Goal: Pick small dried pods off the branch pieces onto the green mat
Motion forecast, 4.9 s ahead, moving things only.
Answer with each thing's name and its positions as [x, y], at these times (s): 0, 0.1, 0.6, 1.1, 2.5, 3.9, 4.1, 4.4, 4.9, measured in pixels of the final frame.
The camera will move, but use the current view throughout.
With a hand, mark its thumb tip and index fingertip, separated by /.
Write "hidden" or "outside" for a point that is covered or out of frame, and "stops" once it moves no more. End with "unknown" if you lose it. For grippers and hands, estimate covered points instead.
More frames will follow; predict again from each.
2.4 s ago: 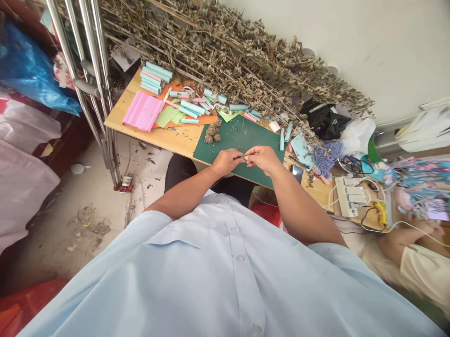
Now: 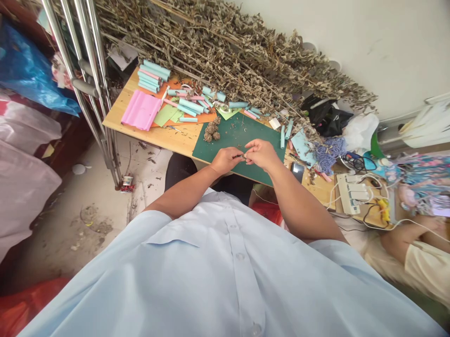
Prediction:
right hand: [243, 157]/[245, 149] [243, 158]/[244, 149] [244, 160]/[239, 157] [242, 161]/[239, 155] [242, 156]/[243, 156] [241, 158]/[240, 159] [241, 159]/[240, 160] [264, 155]/[261, 156] unknown

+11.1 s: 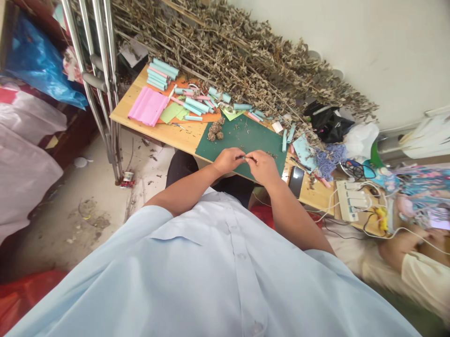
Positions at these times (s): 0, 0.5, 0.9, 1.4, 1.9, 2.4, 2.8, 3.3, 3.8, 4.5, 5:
right hand: [248, 159]/[244, 159] [248, 158]/[245, 160] [248, 159]/[246, 159] [243, 162]/[247, 157] [240, 162]/[245, 156] [244, 162]/[244, 157] [247, 159]/[242, 157] [247, 158]/[244, 157] [248, 158]/[245, 159] [248, 157]/[244, 159] [245, 158]/[248, 150]

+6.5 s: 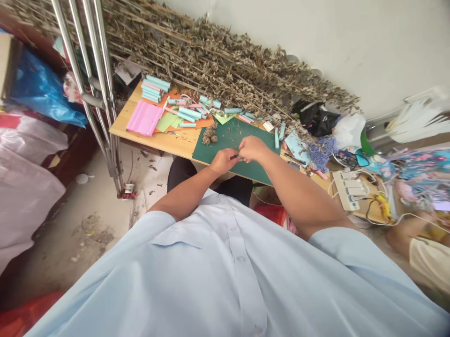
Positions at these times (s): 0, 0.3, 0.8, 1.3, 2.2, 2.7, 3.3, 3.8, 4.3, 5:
right hand: [239, 161]/[238, 154] [245, 156]/[246, 148] [245, 157]/[244, 150] [243, 161]/[237, 154] [247, 160]/[243, 159] [243, 164]/[237, 159] stops

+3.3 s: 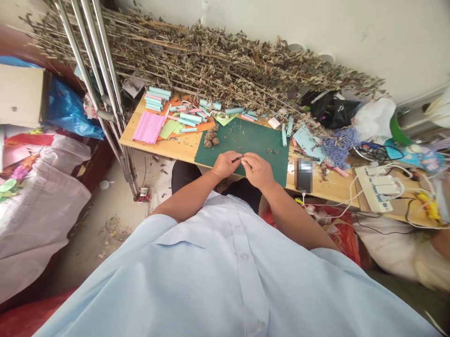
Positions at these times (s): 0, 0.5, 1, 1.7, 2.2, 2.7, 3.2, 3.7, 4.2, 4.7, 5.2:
small pink paper tube with dried plant bits: [240, 158] [240, 158] [239, 157] [239, 158] [238, 157] [240, 157] [238, 156] [237, 157] [237, 156] [234, 151] [227, 144]
left hand: [241, 160]/[244, 159] [241, 159]/[244, 158] [241, 159]/[244, 158] [241, 159]/[243, 159] [243, 160]/[243, 158] [240, 160]/[241, 159] [238, 160]/[240, 159] [243, 158]/[242, 157] [243, 159]/[242, 157] [239, 148]/[236, 149] [228, 133]/[228, 143]
right hand: [244, 161]/[239, 161] [245, 163]/[238, 159] [244, 160]/[239, 162] [243, 158]/[240, 162] [249, 158]/[243, 156] [243, 161]/[242, 158] [242, 158]/[239, 159] [267, 157]/[265, 156] [263, 149]/[265, 152] [263, 153]/[259, 153] [264, 153]/[260, 154]

